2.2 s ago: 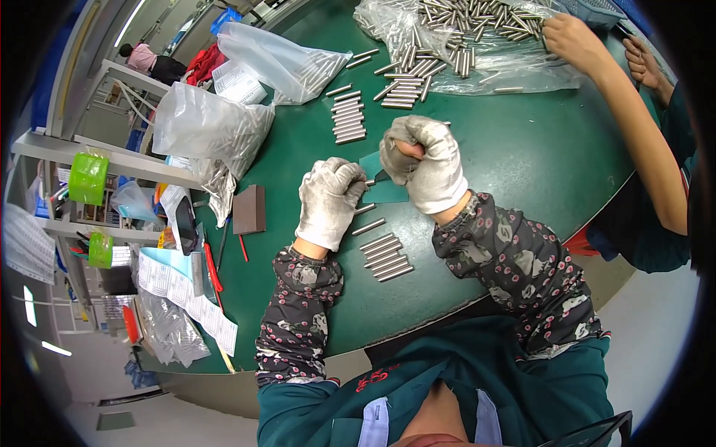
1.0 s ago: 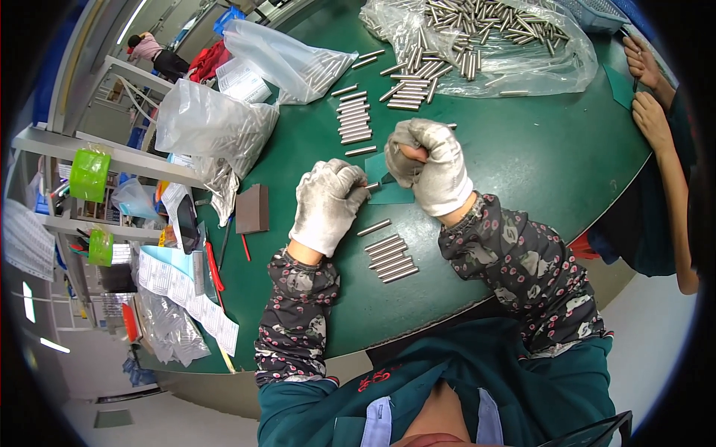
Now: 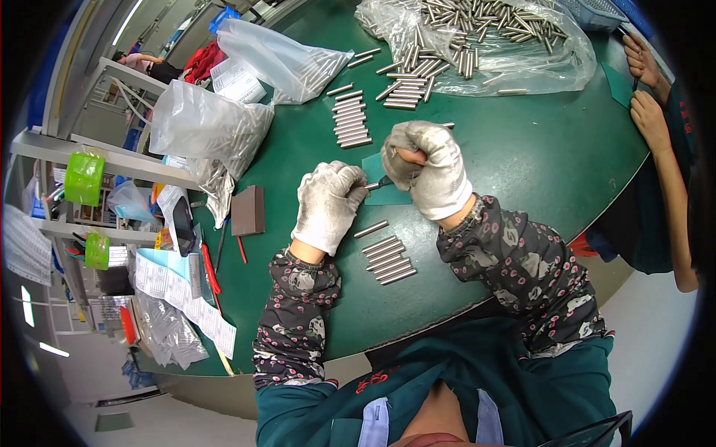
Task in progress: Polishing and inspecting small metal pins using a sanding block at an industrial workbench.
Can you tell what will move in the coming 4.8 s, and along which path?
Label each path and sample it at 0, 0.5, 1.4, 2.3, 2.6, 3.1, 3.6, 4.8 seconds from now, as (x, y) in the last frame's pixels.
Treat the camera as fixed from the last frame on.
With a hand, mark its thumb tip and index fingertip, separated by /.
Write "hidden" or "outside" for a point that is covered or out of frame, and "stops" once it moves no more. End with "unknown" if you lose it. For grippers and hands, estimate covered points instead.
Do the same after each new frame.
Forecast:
small steel pin: (370, 187) (347, 151) stops
small steel pin: (370, 229) (377, 230) hidden (374, 184) stops
left hand: (360, 192)/(359, 181) (368, 235)/(364, 222) unknown
right hand: (410, 127)/(411, 165) (413, 119)/(421, 161) (422, 117)/(426, 159) (395, 125)/(407, 163) (394, 127)/(397, 167) (411, 120)/(417, 160) stops

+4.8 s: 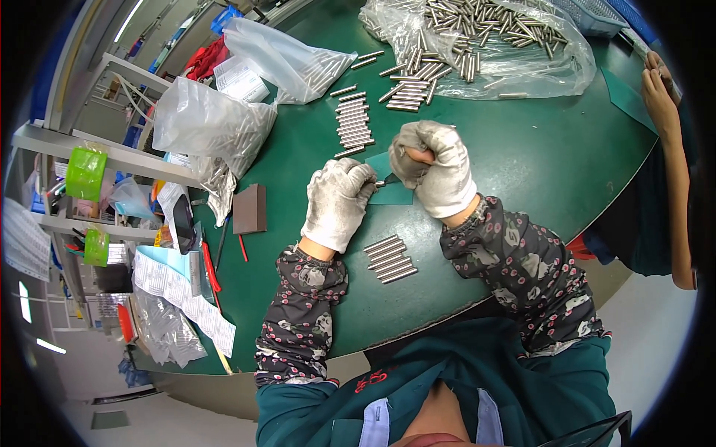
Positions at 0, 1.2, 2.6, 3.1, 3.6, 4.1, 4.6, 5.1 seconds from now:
right hand: (420, 122)/(419, 161) (400, 128)/(405, 165) (425, 117)/(424, 158) (415, 122)/(418, 161) (425, 122)/(424, 161) (425, 123)/(418, 159) (417, 123)/(415, 162) (420, 114)/(423, 157)

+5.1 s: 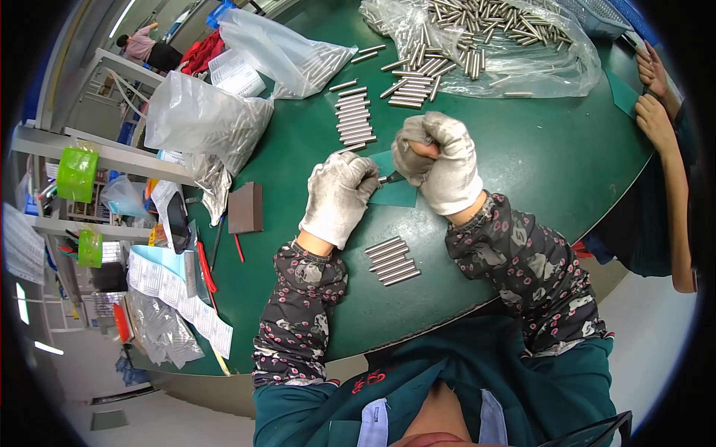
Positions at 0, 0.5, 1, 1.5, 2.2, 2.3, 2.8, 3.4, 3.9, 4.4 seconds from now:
small steel pin: (380, 180) (380, 181) (381, 180) (379, 180) (381, 181) (380, 181) (375, 183) (353, 167) (357, 165) (356, 153)
left hand: (373, 182)/(372, 173) (369, 183)/(369, 173) (371, 183)/(372, 171) (373, 183)/(372, 174) (369, 181)/(369, 172) (369, 182)/(368, 172) (368, 187)/(367, 173) (359, 173)/(351, 162) (351, 167)/(349, 155) (385, 249)/(382, 235)
right hand: (426, 112)/(428, 157) (423, 120)/(425, 162) (424, 121)/(422, 163) (405, 124)/(407, 167) (433, 112)/(434, 152) stops

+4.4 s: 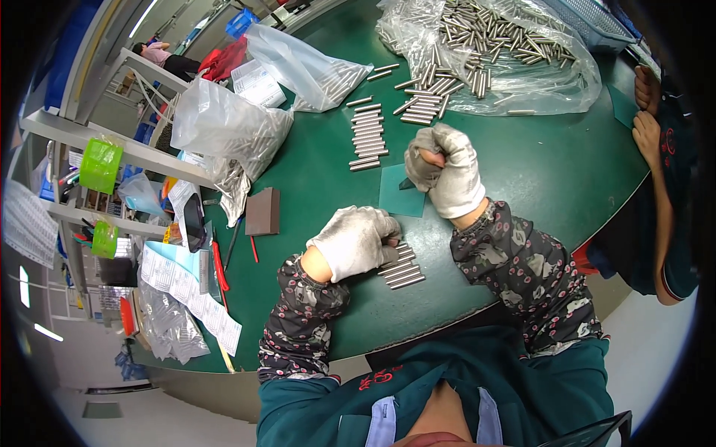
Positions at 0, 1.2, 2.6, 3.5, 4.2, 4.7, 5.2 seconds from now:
small steel pin: (394, 242) hidden (387, 191) stops
small steel pin: (399, 248) (387, 218) stops
right hand: (439, 125)/(442, 166) (436, 129)/(436, 168) (432, 132)/(432, 171) (422, 140)/(425, 176) (436, 132)/(434, 170) unknown

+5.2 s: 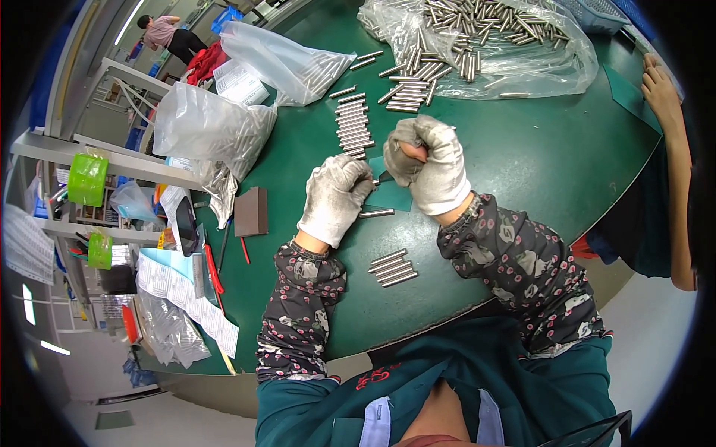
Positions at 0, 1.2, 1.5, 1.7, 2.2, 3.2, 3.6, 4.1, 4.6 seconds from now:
small steel pin: (374, 183) (374, 182) (374, 181) (375, 181) (370, 180) (375, 180) (363, 159) stops
small steel pin: (377, 212) (377, 212) (377, 212) (377, 212) (377, 212) (377, 212) (380, 212) (371, 182) (373, 182)
left hand: (367, 186)/(366, 175) (374, 185)/(370, 176) (373, 185)/(370, 176) (373, 184)/(371, 176) (372, 180)/(369, 173) (369, 185)/(367, 174) (373, 222)/(373, 207) (363, 186)/(362, 174) (363, 185)/(363, 172)
right hand: (418, 119)/(417, 158) (417, 119)/(425, 165) (418, 119)/(423, 165) (416, 119)/(419, 162) (374, 125)/(391, 159) (408, 125)/(416, 168) (414, 120)/(419, 166) (418, 121)/(420, 166) unknown

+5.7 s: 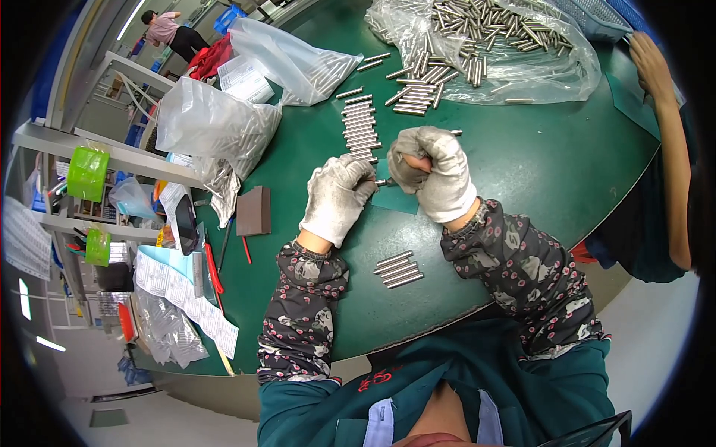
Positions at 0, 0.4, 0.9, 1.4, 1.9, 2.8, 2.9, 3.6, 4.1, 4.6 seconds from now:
right hand: (420, 128)/(419, 169) (421, 128)/(421, 169) (383, 130)/(391, 165) (416, 122)/(420, 165) (416, 127)/(420, 170) (414, 119)/(415, 164) stops

